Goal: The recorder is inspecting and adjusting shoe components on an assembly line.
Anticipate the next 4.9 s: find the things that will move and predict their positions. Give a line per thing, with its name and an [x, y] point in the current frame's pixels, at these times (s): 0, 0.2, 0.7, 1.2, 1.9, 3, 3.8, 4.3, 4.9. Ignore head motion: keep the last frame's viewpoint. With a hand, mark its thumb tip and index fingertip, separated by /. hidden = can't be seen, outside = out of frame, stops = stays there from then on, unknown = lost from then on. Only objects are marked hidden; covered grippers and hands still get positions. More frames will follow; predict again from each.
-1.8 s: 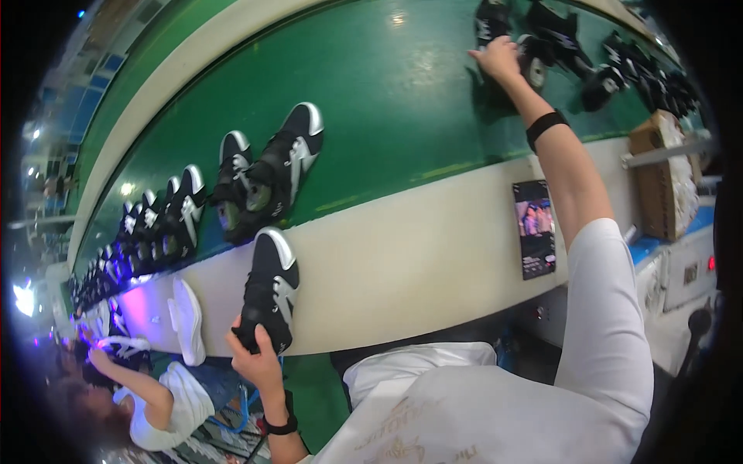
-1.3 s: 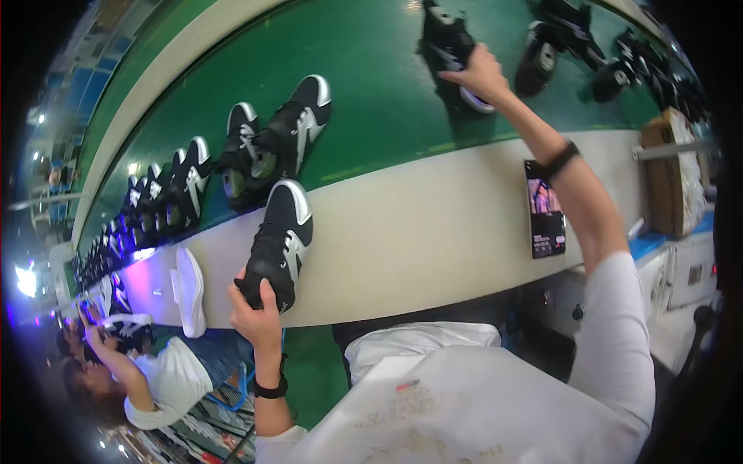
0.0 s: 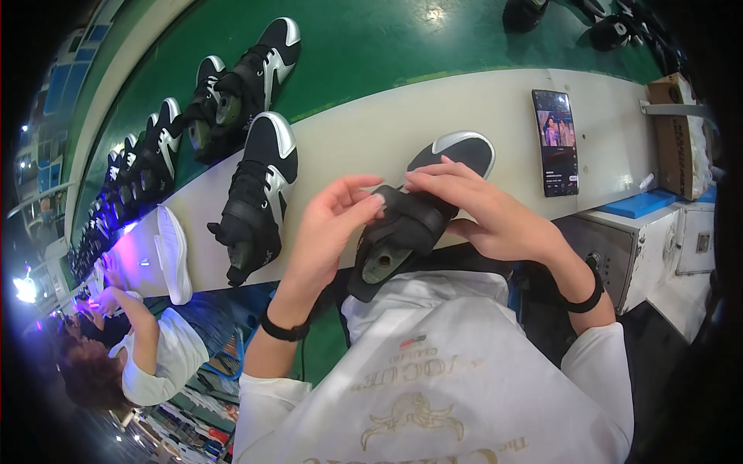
black and silver sneaker: [255, 197] [255, 197] [255, 197] [255, 197] [255, 197] [255, 197] [270, 180] [358, 35] [364, 35]
black and silver sneaker: [418, 209] [426, 202] [435, 195] [440, 177] [432, 179] [426, 213] [364, 241] [289, 129] [298, 52]
black and silver sneaker: [524, 14] [524, 14] [524, 14] [524, 14] [524, 14] [524, 14] [524, 14] [524, 14] [489, 9]
left hand: [374, 196]/[375, 176] [399, 212]/[393, 172] [411, 272]/[386, 203] [413, 251]/[390, 198] [383, 226]/[394, 192] [410, 249]/[408, 242] [361, 282]/[351, 271] [282, 160]/[260, 152] [316, 179]/[309, 151]
right hand: [456, 228]/[412, 181] [457, 226]/[411, 178] [462, 240]/[420, 222] [376, 233]/[380, 215] [438, 236]/[448, 199] [382, 180]/[394, 177] [250, 207]/[260, 185] [359, 22]/[352, 10] outside/[484, 10]

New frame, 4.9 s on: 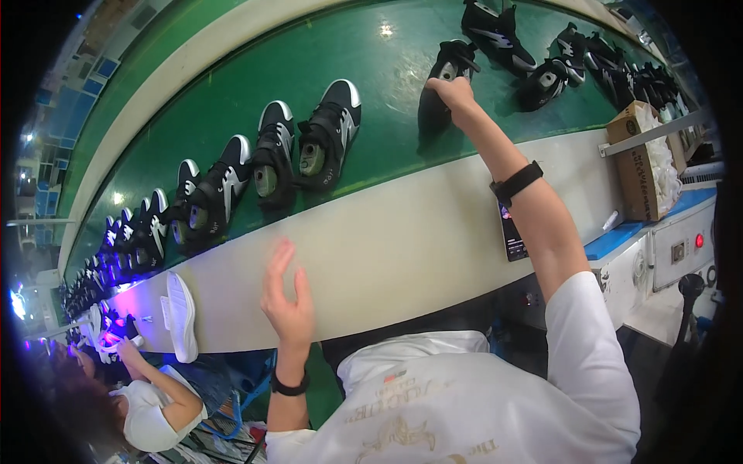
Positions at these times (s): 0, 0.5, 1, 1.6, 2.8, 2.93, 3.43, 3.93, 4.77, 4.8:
black and silver sneaker: [445, 87] [388, 275] [383, 286] [399, 276] [401, 277] [405, 276] [409, 261] [415, 248] [280, 277] [280, 277]
black and silver sneaker: [497, 35] [497, 35] hidden hidden hidden hidden hidden hidden [476, 43] [473, 45]
left hand: [295, 272]/[288, 250] [370, 297]/[351, 253] [340, 259]/[361, 254] [361, 321]/[368, 296] [363, 341]/[375, 339] [369, 342]/[380, 338] [376, 289]/[361, 266] [365, 247]/[360, 230] [268, 314]/[249, 305] [269, 313]/[250, 305]
right hand: [421, 81]/[441, 87] [400, 332]/[415, 276] [381, 331]/[372, 301] [359, 321]/[362, 313] [392, 308]/[369, 279] [391, 306]/[372, 278] [386, 243]/[383, 222] [376, 246]/[380, 245] [466, 58]/[491, 52] [463, 59]/[489, 52]

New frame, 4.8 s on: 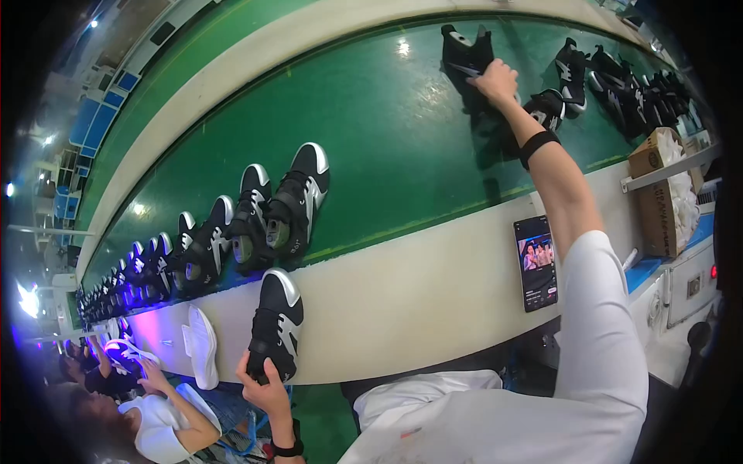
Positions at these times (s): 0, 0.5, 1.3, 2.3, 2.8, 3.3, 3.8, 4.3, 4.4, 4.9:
black and silver sneaker: [275, 326] [274, 316] [291, 324] [291, 324] [291, 324] [291, 324] [291, 324] [291, 324] [291, 324] [296, 316]
black and silver sneaker: [474, 60] [404, 114] [405, 314] [421, 328] [423, 335] [428, 333] [433, 335] [442, 327] [447, 324] [375, 357]
left hand: [263, 361]/[246, 353] [258, 349]/[234, 340] [372, 325]/[362, 317] [390, 316]/[392, 306] [407, 392]/[419, 387] [435, 364]/[422, 340] [420, 352]/[411, 342] [422, 349]/[415, 342] [424, 350]/[417, 342] [369, 390]/[353, 385]
right hand: [462, 79]/[490, 68] [395, 114]/[404, 127] [427, 334]/[412, 306] [452, 344]/[417, 328] [451, 361]/[418, 333] [433, 355]/[419, 332] [448, 353]/[450, 344] [401, 315]/[415, 307] [402, 309]/[409, 301] [281, 345]/[270, 325]

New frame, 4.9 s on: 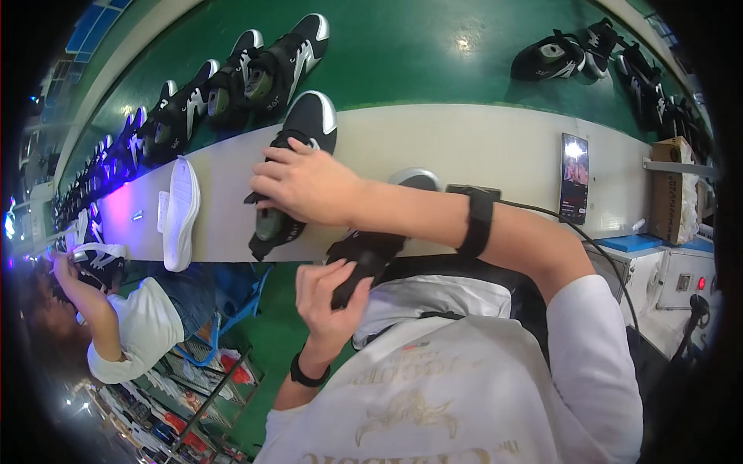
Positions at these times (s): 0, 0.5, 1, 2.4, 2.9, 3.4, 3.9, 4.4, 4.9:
black and silver sneaker: [293, 172] [455, 133] [423, 46] stops
black and silver sneaker: [377, 238] [333, 187] [374, 35] stops
black and silver sneaker: [549, 57] [549, 57] [540, 60] [426, 182] [444, 184] [450, 178] [440, 176] [412, 169] [299, 197]
black and silver sneaker: [598, 49] [598, 49] [598, 49] [598, 49] [598, 49] [598, 49] [598, 49] [598, 49] [583, 60]
left hand: [365, 279]/[349, 267] [329, 237]/[306, 223] [378, 145]/[379, 117] [410, 243]/[375, 200] [402, 227]/[402, 201] [434, 253]/[438, 212] [400, 214]/[384, 203] [360, 171]/[355, 154] [270, 230]/[260, 215]
right hand: [266, 207]/[258, 179] [437, 145]/[438, 126] [525, 48]/[545, 60] [389, 251]/[396, 229] [451, 232]/[459, 195] [456, 231]/[462, 221] [429, 193]/[418, 168] [383, 174]/[389, 167] [556, 56]/[568, 59]

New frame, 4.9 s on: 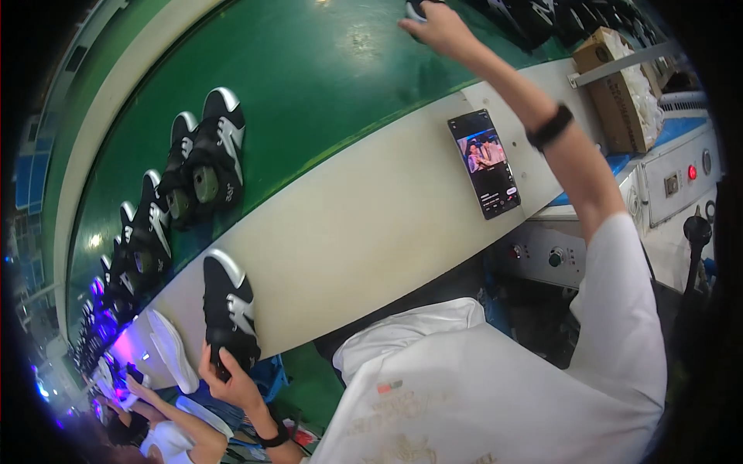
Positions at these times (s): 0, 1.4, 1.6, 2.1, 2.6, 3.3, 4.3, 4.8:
black and silver sneaker: [420, 9] [359, 278] [365, 266] [379, 253] [383, 252] [378, 251] [387, 259] [351, 291]
left hand: [220, 352]/[208, 345] [342, 294]/[342, 257] [331, 293]/[335, 263] [359, 320]/[341, 277] [359, 303]/[335, 257] [372, 335]/[375, 323] [374, 285]/[364, 274] [354, 333]/[334, 329]
right hand: [397, 23]/[416, 14] [399, 270]/[345, 259] [397, 274]/[346, 276] [357, 329]/[335, 278] [359, 305]/[345, 259] [386, 273]/[369, 255] [346, 248]/[356, 236] [235, 355]/[213, 327]

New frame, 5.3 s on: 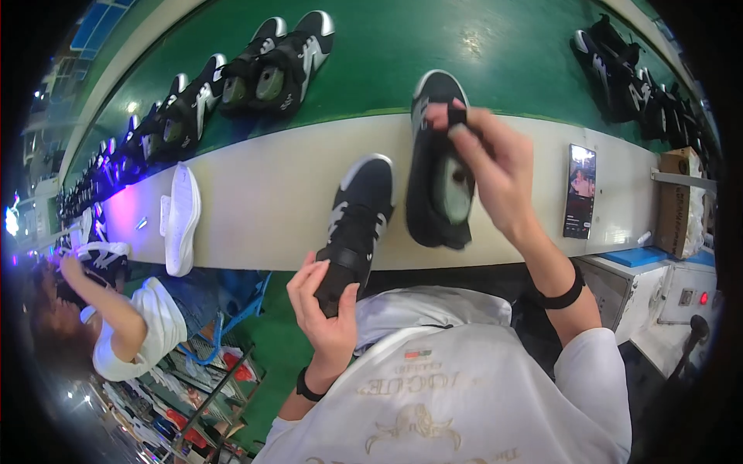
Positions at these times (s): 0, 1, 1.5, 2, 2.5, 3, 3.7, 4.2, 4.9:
black and silver sneaker: [441, 160] [416, 47] stops
black and silver sneaker: [354, 232] [365, 43] stops
black and silver sneaker: [601, 77] [596, 85] [450, 194] [422, 203] [433, 202] [433, 204] [431, 189] [405, 194] [277, 207]
black and silver sneaker: [616, 44] hidden hidden hidden hidden hidden hidden hidden [592, 40]
left hand: [354, 287]/[326, 270] [387, 260]/[399, 241] [478, 254]/[421, 178] [418, 278]/[406, 241] [402, 250]/[377, 203] [408, 254]/[405, 225] [391, 228]/[379, 211] [347, 190]/[346, 183] [254, 244]/[241, 232]
right hand: [446, 134]/[439, 122] [588, 85]/[602, 93] [471, 262]/[483, 212] [392, 261]/[393, 237] [425, 264]/[432, 238] [451, 259]/[454, 249] [430, 209]/[422, 197] [388, 257]/[386, 225] [588, 53]/[599, 55]

